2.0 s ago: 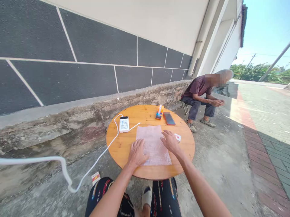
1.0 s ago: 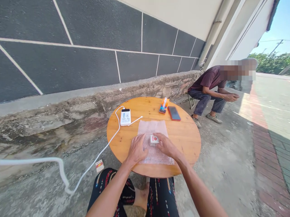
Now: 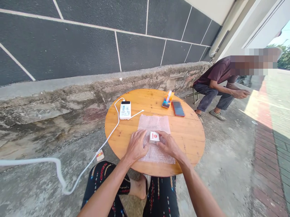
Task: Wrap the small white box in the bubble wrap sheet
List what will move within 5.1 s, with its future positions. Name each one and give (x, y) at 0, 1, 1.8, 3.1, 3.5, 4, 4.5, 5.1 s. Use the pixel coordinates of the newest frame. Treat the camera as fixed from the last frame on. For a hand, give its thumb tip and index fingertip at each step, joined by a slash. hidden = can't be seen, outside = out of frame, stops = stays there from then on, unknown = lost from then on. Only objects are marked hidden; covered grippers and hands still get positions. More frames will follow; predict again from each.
small white box with red logo: (155, 137) (155, 137) (155, 137) (157, 140) (157, 143) (156, 143) stops
left hand: (144, 145)/(148, 131) (144, 145)/(148, 132) (152, 155)/(156, 157) (154, 138)/(156, 141) (154, 141)/(156, 144) (152, 151)/(156, 154) (150, 166)/(155, 169) (150, 168)/(153, 170)
right hand: (158, 143)/(156, 132) (162, 149)/(159, 139) (164, 149)/(161, 146) (168, 141)/(164, 131) (167, 142)/(165, 137) (171, 134)/(168, 133) (159, 138)/(155, 134) (157, 147)/(152, 136)

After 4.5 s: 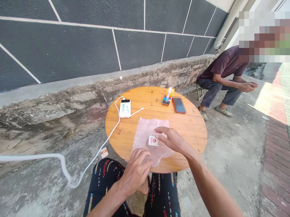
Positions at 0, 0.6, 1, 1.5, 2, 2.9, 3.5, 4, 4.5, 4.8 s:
pink bubble wrap sheet: (153, 140) (153, 142) (154, 137) (156, 135) (156, 135) (153, 134) (155, 135) (154, 135) (156, 133) (157, 133)
left hand: (148, 164)/(153, 166) (148, 165)/(152, 167) (151, 149)/(154, 152) (152, 139)/(154, 142) (153, 139)/(154, 143) (132, 144)/(130, 141) (141, 141)/(139, 146) (143, 140)/(141, 137) (145, 139)/(144, 142) (147, 140)/(147, 141)
right hand: (157, 136)/(154, 132) (156, 145)/(151, 134) (161, 140)/(158, 132) (168, 145)/(167, 140) (170, 148)/(171, 139) (156, 146)/(151, 144) stops

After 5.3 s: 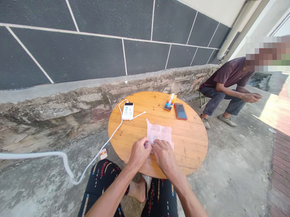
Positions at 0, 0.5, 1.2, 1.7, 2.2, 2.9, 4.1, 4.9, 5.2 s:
small white box with red logo: (151, 146) (152, 147) (154, 146) (155, 148) (154, 147) (157, 148) (154, 148) stops
left hand: (150, 145)/(151, 145) (149, 146)/(155, 146) (150, 148)/(153, 152) (149, 152)/(155, 153) (153, 150)/(154, 154) (155, 149)/(156, 154) (153, 150)/(156, 154) (150, 151)/(154, 150) (155, 150)/(151, 151)
right hand: (155, 148)/(151, 147) (157, 150)/(155, 134) (172, 150)/(173, 141) (170, 149)/(172, 149) (167, 147)/(169, 145) (165, 147)/(166, 151) (158, 150)/(158, 141) (157, 152)/(157, 139) (159, 154)/(159, 138)

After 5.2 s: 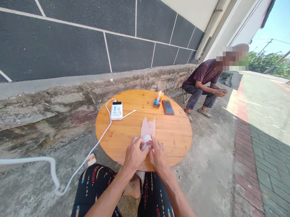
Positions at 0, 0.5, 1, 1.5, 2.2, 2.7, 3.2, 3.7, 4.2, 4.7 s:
pink bubble wrap sheet: (148, 133) (154, 136) (155, 136) (154, 137) (155, 138) (154, 140) (154, 138) (153, 138) (151, 137) (150, 136)
left hand: (149, 145)/(145, 147) (146, 146)/(147, 145) (147, 146)/(152, 142) (148, 146)/(154, 143) (148, 146)/(153, 147) (147, 146)/(152, 148) (147, 146)/(153, 147) (148, 148)/(153, 145) (148, 149)/(152, 143) (145, 149)/(152, 145)
right hand: (152, 149)/(151, 134) (161, 146)/(157, 139) (161, 139)/(156, 139) (155, 135)/(154, 138) (166, 128)/(159, 128) (157, 130)/(155, 133) (160, 138)/(156, 138) (161, 144)/(155, 140) (153, 159)/(149, 149) (151, 155)/(147, 150)

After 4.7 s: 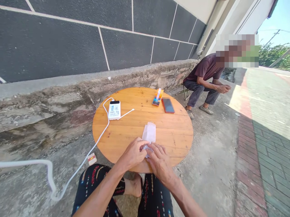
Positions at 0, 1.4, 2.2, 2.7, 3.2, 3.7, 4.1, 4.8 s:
small white box with red logo: (147, 149) (146, 149) (147, 147) (146, 144) (146, 144) (146, 139) (146, 136) (148, 135)
left hand: (143, 151)/(151, 145) (145, 140)/(144, 141) (141, 139)/(145, 141) (139, 150)/(146, 137) (134, 147)/(144, 133) (138, 145)/(145, 133) (140, 143)/(143, 130) (145, 135)/(144, 134)
right hand: (149, 157)/(145, 151) (151, 152)/(146, 152) (149, 147)/(146, 143) (147, 142)/(143, 141) (148, 149)/(143, 141) (147, 147)/(145, 142) (146, 141)/(146, 134) (147, 134)/(148, 134)

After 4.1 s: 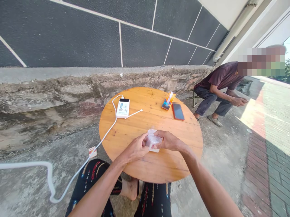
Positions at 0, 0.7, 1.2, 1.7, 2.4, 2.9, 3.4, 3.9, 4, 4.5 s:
small white box with red logo: (153, 142) (156, 141) (152, 148) (152, 149) (151, 149) (151, 149) (152, 150) stops
pink bubble wrap sheet: (153, 140) (155, 139) (152, 146) (151, 148) stops
left hand: (146, 148)/(150, 134) (153, 141)/(151, 139) (150, 147)/(148, 150) (149, 149)/(151, 145) (149, 149)/(151, 144) (149, 149)/(150, 144) (151, 150)/(155, 142) (151, 150)/(155, 143) (151, 150)/(155, 143) (152, 152)/(154, 146)
right hand: (154, 147)/(153, 139) (155, 139)/(155, 139) (152, 146)/(152, 149) (156, 140)/(154, 145) (157, 140)/(156, 142) (158, 142)/(155, 144) (159, 143)/(155, 145) (157, 146)/(155, 142) (153, 151)/(154, 143) (160, 143)/(158, 140)

